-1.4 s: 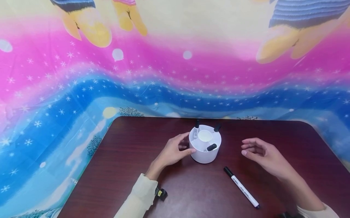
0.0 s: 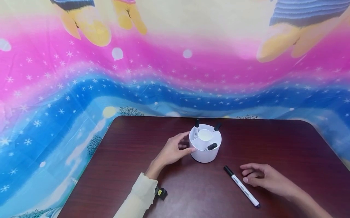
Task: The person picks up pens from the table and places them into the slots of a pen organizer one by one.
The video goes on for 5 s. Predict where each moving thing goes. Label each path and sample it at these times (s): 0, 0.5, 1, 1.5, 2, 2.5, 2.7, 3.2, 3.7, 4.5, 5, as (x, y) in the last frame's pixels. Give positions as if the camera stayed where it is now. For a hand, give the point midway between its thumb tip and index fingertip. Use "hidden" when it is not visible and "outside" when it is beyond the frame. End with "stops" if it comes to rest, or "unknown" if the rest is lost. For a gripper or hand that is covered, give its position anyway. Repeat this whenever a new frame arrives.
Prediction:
white marker with black cap: (242, 186) (242, 186) (241, 186) (243, 183) (240, 168) (235, 149) (234, 142) (231, 131) (229, 127) (225, 130) (223, 131)
right hand: (245, 174) (241, 177) (238, 180) (241, 179) (238, 163) (237, 145) (236, 139) (234, 130) (231, 127) (228, 129) (225, 131)

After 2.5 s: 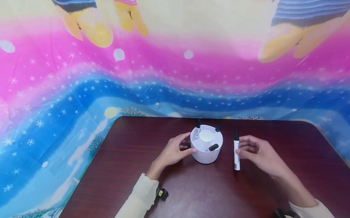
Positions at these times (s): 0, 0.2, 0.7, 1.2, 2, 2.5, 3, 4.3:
white marker with black cap: (237, 150) (235, 142) (233, 132) (230, 128) (227, 131) (224, 132) (222, 134) (219, 136)
right hand: (238, 146) (238, 139) (236, 131) (233, 127) (229, 130) (227, 132) (225, 134) (228, 132)

